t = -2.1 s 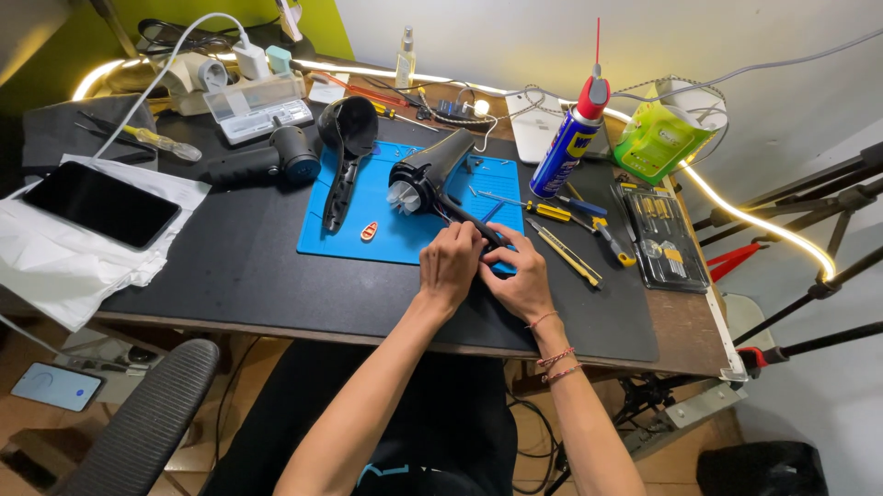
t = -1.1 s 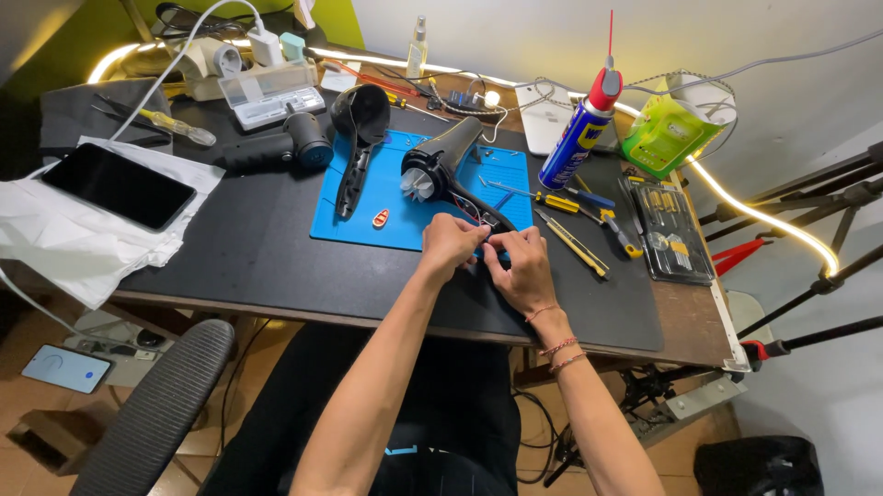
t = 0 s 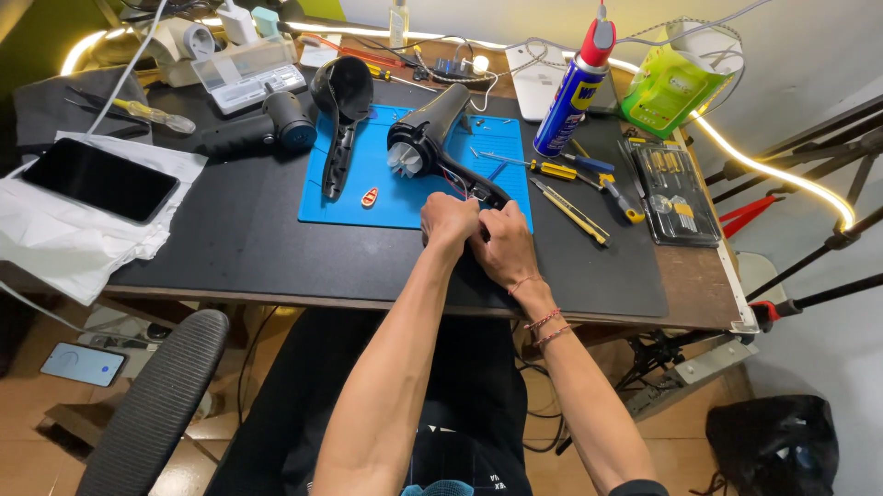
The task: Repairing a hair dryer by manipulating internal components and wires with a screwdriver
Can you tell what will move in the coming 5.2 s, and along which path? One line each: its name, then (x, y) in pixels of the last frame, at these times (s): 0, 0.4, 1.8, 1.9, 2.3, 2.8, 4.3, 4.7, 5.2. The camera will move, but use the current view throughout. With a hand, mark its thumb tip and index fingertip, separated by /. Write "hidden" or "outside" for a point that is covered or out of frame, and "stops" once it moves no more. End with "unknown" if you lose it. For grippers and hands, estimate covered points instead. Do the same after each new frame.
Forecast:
left hand: (472, 206)/(468, 213) (465, 208)/(463, 215) (469, 201)/(467, 203) (470, 202)/(468, 204) (470, 199)/(471, 198) (473, 196)/(473, 196) (473, 199)/(480, 201) stops
right hand: (470, 227)/(485, 236) (467, 227)/(484, 242) (480, 219)/(481, 212) (479, 221)/(478, 211) (480, 217)/(488, 201) (481, 215)/(484, 204) (480, 214)/(481, 210) (487, 214)/(484, 209) (485, 221)/(484, 211)

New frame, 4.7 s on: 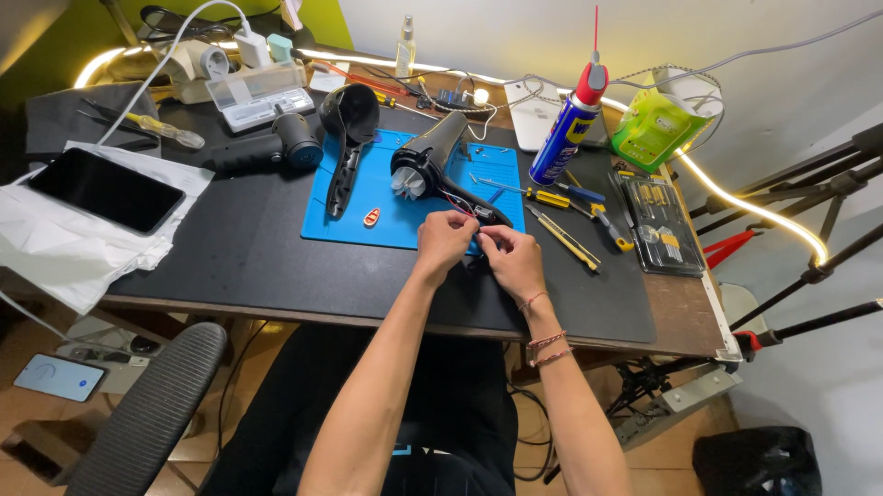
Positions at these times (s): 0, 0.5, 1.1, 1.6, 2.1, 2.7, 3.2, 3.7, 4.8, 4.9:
right hand: (483, 240)/(480, 234) (482, 246)/(481, 237) (471, 239)/(481, 243) (471, 245)/(479, 258) (470, 235)/(476, 247) (478, 243)/(482, 258) (476, 238)/(474, 254) (482, 232)/(479, 227) (505, 222)/(507, 215) (507, 222)/(507, 217)

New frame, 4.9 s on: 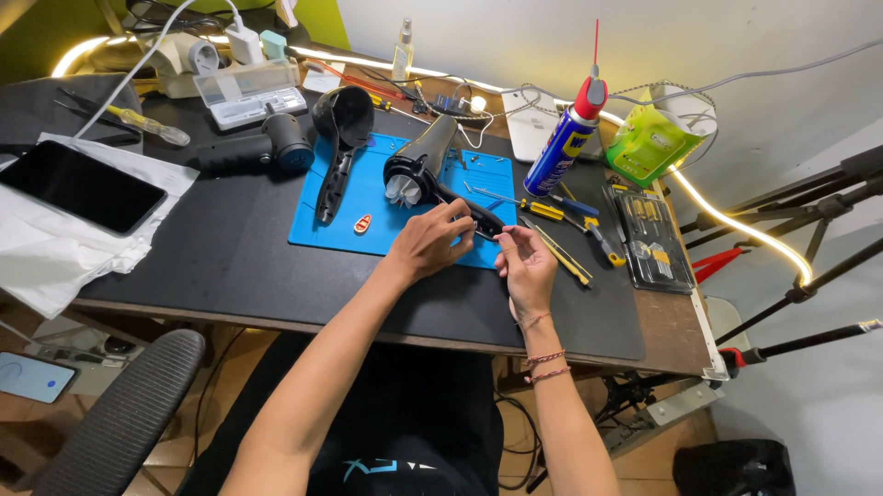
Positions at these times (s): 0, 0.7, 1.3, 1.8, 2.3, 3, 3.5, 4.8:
yellow utility knife: (561, 255) (561, 255) (561, 255) (561, 255) (561, 255) (551, 249) (547, 242) (513, 246)
right hand: (502, 233)/(503, 228) (509, 236)/(505, 228) (508, 236)/(505, 229) (516, 230)/(508, 226) (515, 234)/(510, 230) (544, 253)/(553, 237) (545, 242)/(543, 229) (520, 250)/(509, 235)

